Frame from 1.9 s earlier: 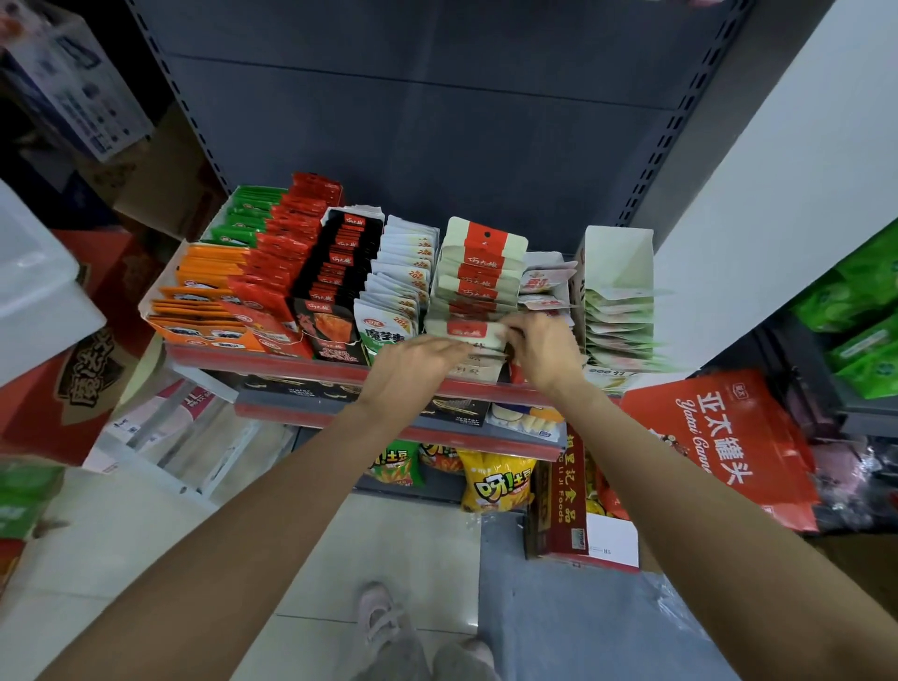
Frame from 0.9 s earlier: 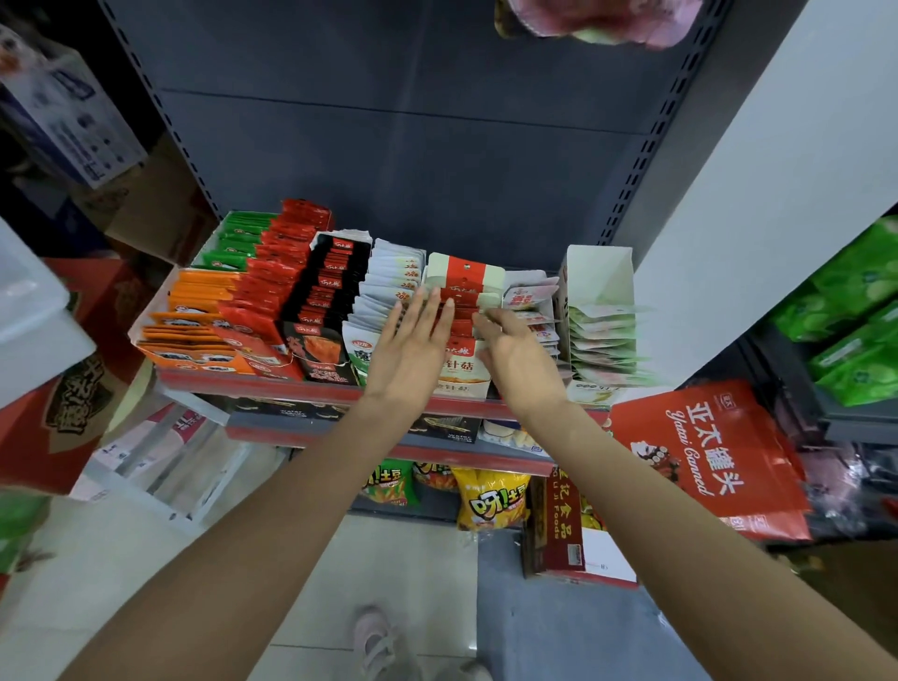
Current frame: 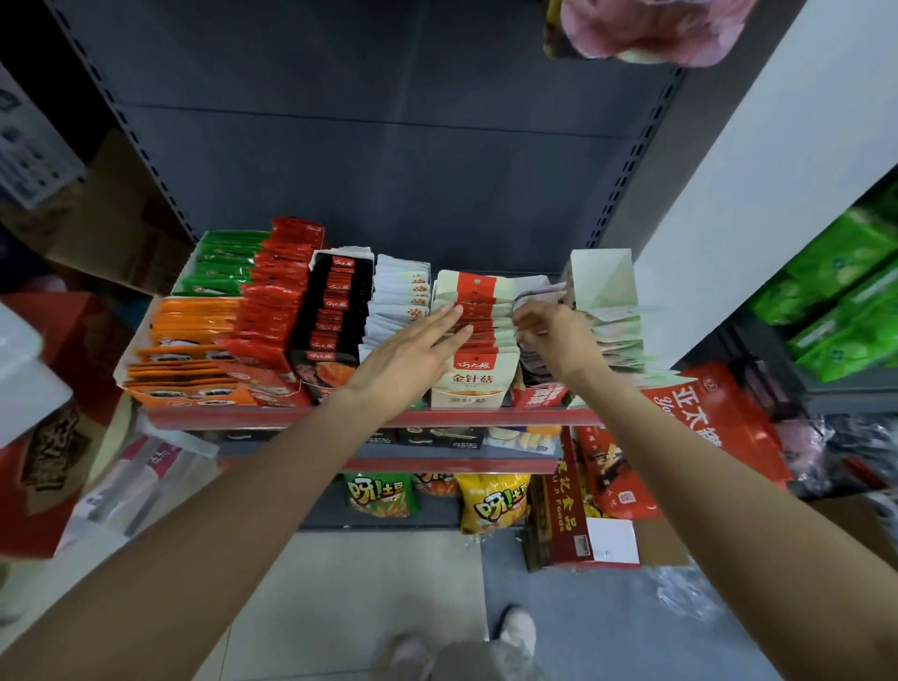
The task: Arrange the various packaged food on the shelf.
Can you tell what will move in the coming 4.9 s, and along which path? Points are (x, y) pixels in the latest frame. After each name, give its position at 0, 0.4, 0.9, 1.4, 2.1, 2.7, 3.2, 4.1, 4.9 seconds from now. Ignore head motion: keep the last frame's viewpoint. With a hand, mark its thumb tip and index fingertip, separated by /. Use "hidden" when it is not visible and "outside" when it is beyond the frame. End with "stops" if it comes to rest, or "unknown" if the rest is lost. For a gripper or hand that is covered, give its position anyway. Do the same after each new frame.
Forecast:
cream enoki packets with red stripe: (477, 337) (474, 330) (477, 327) (478, 327) (473, 318) (463, 321) (465, 320) (533, 320) (533, 320)
pink and white snack packets: (539, 309) (539, 309) (539, 309) (539, 309) (539, 309) (539, 309) (539, 309) (538, 331) (542, 333)
left hand: (451, 353)/(472, 309) (445, 355)/(461, 314) (446, 352)/(457, 282) (460, 354)/(461, 282) (462, 350)/(459, 268) (461, 350)/(457, 265) (455, 341)/(458, 262) (540, 373)/(542, 357) (526, 331)/(540, 320)
right hand: (521, 332)/(514, 318) (503, 322)/(500, 322) (513, 323)/(503, 311) (511, 298)/(505, 293) (505, 287)/(497, 272) (467, 309)/(483, 269) (470, 333)/(495, 270) (595, 383)/(581, 351) (562, 415)/(545, 381)

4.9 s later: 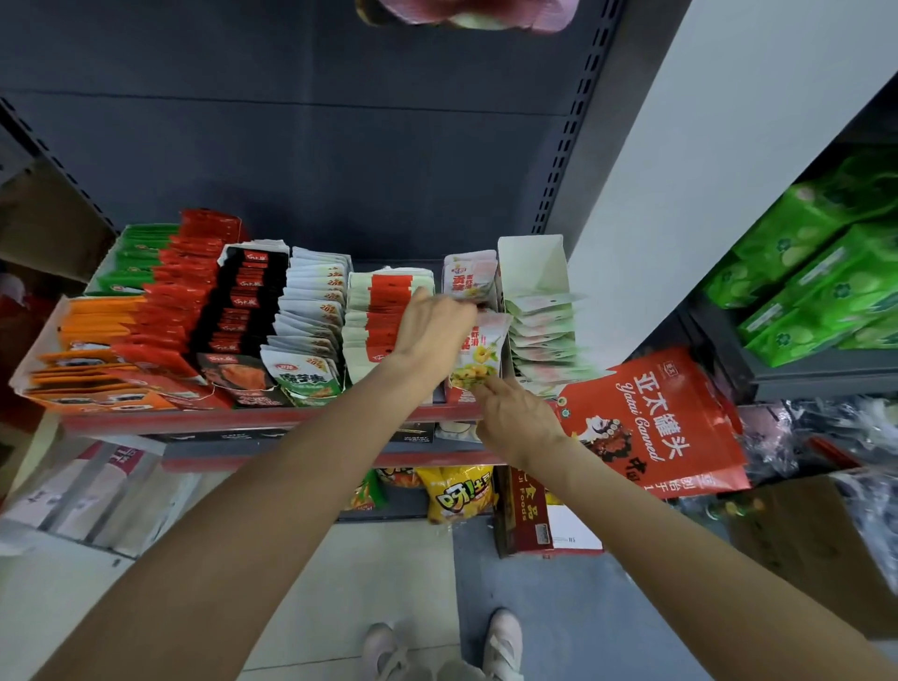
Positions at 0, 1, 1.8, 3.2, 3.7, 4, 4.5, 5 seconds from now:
pink and white snack packets: (474, 326) (469, 320) (464, 301) (471, 327) (472, 329) (470, 329) (472, 325) (473, 316)
left hand: (442, 326)/(459, 314) (458, 310)/(457, 266) (454, 271)/(442, 219) (461, 358)/(495, 272) (451, 360)/(499, 275) (455, 355)/(500, 274) (479, 323)/(483, 266) (453, 268)/(458, 270)
right hand: (484, 412)/(471, 377) (483, 311)/(483, 304) (486, 310)/(477, 288) (478, 351)/(487, 342) (484, 350)/(490, 342) (494, 347)/(486, 336) (497, 344)/(490, 341) (502, 330)/(496, 328)

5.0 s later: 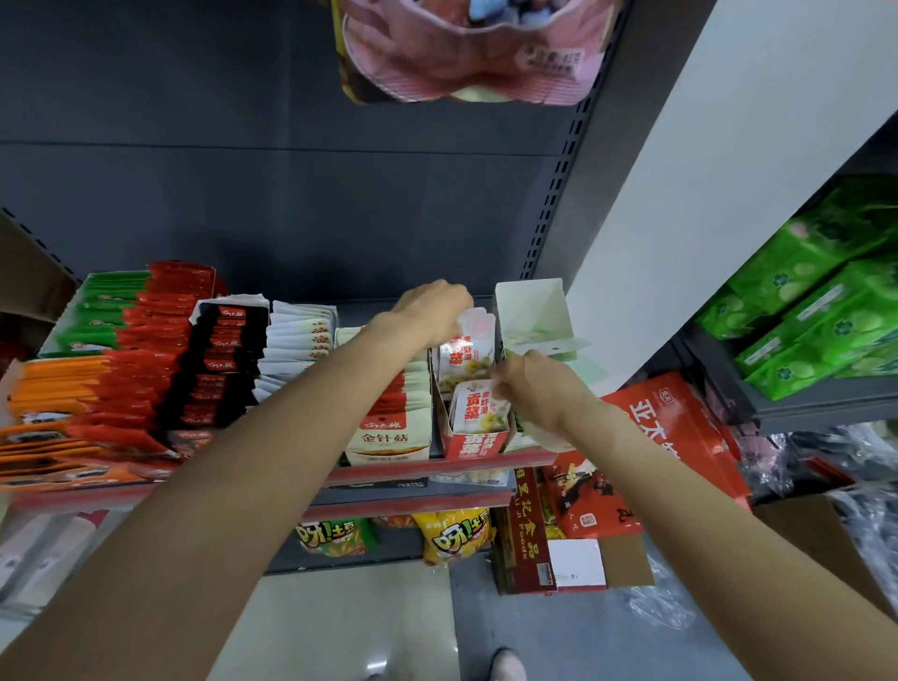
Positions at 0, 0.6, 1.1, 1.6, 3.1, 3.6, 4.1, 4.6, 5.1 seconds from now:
pink and white snack packets: (471, 374) (465, 368) (460, 367) (454, 363) (467, 369) (473, 366) (482, 373) (476, 349) (476, 349)
green and white bamboo shoot packets: (557, 358) (557, 358) (557, 358) (557, 358) (557, 358) (557, 358) (557, 358) (600, 401) (637, 402)
left hand: (447, 318)/(453, 320) (448, 323)/(439, 312) (438, 319)/(459, 281) (422, 313)/(447, 274) (432, 351)/(448, 311) (455, 361)/(437, 303) (495, 349)/(479, 285) (557, 403)/(543, 356) (557, 415)/(554, 395)
right hand: (502, 384)/(495, 380) (495, 356)/(477, 345) (499, 394)/(479, 316) (489, 365)/(477, 308) (500, 340)/(481, 297) (503, 351)/(484, 299) (530, 368)/(528, 311) (570, 374)/(548, 346) (607, 390)/(590, 353)

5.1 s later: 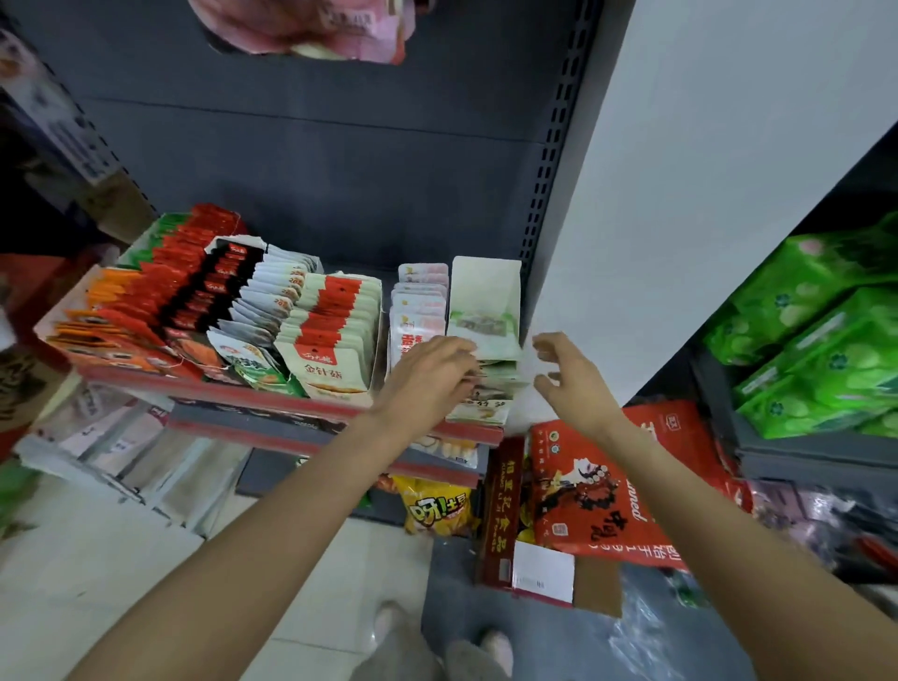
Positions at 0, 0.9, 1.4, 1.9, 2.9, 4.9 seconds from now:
green and white bamboo shoot packets: (485, 358) (488, 346) (493, 357) (496, 338) (484, 347) (492, 333)
left hand: (471, 382)/(477, 365) (467, 321)/(477, 275) (488, 352)/(501, 282) (449, 320)/(512, 251) (469, 319)/(468, 304) (471, 327)/(485, 312)
right hand: (537, 373)/(533, 336) (507, 399)/(506, 349) (504, 396)/(510, 341) (515, 395)/(512, 341) (500, 331)/(512, 334) (517, 295)/(509, 281)

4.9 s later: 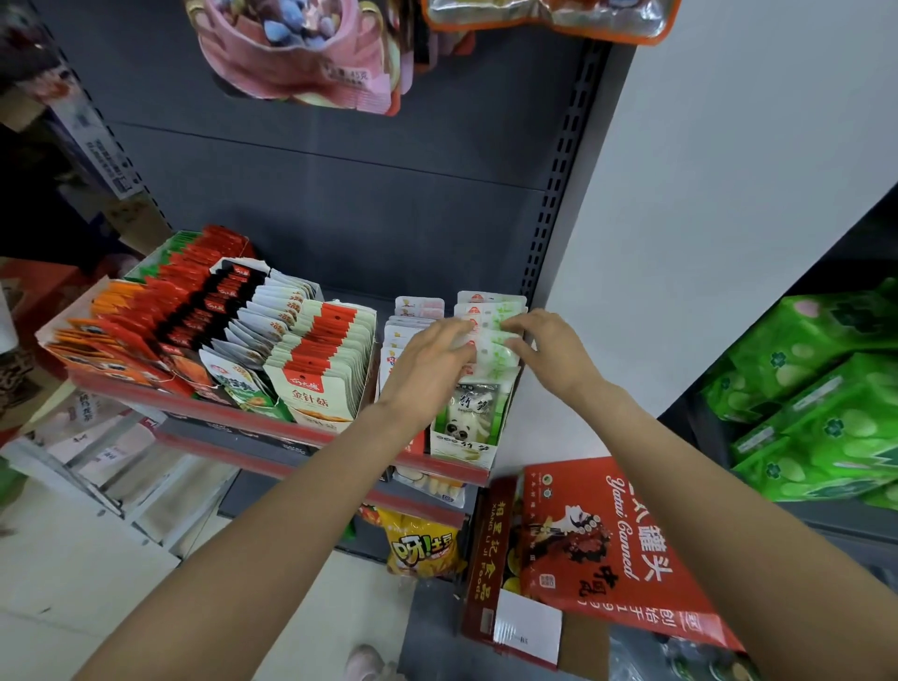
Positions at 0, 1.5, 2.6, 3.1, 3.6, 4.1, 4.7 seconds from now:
left hand: (460, 364)/(476, 350) (449, 372)/(469, 370) (451, 398)/(465, 386) (448, 355)/(461, 300) (467, 361)/(478, 281) (449, 368)/(496, 319) (432, 395)/(475, 373)
right hand: (508, 335)/(502, 321) (524, 359)/(521, 335) (494, 376)/(506, 390) (537, 358)/(533, 319) (471, 375)/(515, 300) (549, 363)/(535, 347) (524, 347)/(517, 330)

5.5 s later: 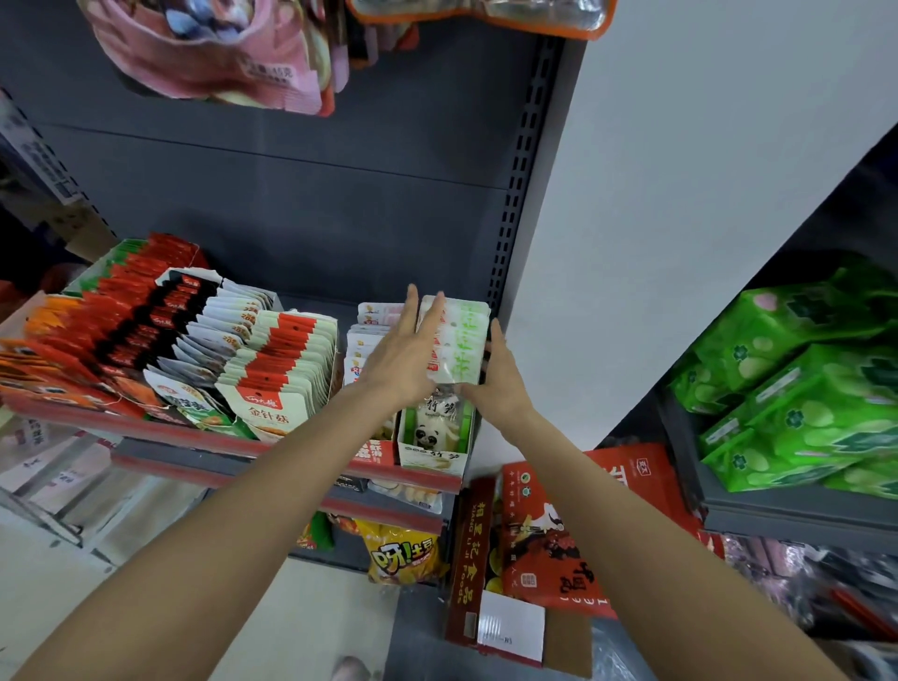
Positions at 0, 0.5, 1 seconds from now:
left hand: (430, 380)/(435, 286) (421, 390)/(409, 303) (399, 387)/(410, 302)

